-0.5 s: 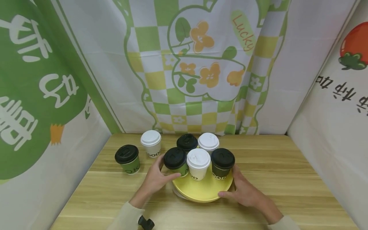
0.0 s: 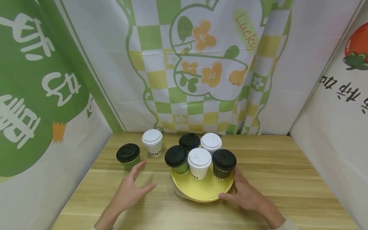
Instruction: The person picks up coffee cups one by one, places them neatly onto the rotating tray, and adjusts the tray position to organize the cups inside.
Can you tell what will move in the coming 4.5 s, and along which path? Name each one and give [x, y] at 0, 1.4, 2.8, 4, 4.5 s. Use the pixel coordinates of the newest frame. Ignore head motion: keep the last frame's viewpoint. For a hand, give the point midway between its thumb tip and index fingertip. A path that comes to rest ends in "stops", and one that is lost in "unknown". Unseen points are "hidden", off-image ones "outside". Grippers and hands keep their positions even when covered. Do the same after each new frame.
green cup with black lid: [130, 157] [130, 158] [156, 159] [176, 163] [177, 164]
left hand: [147, 170] [125, 158] [151, 158] [171, 161] [172, 162]

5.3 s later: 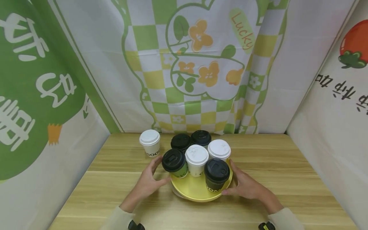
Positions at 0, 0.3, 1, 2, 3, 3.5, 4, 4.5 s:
white cup with white lid: [151, 142] [151, 142] [150, 142] [151, 142] [144, 152] [156, 163] [167, 163] [173, 163]
left hand: [162, 164] [145, 159] [144, 145] [147, 141] [141, 150] [154, 160] [163, 160] [168, 160]
right hand: [220, 172] [220, 173] [214, 174] [219, 180] [221, 166] [219, 169] [217, 171] [214, 174]

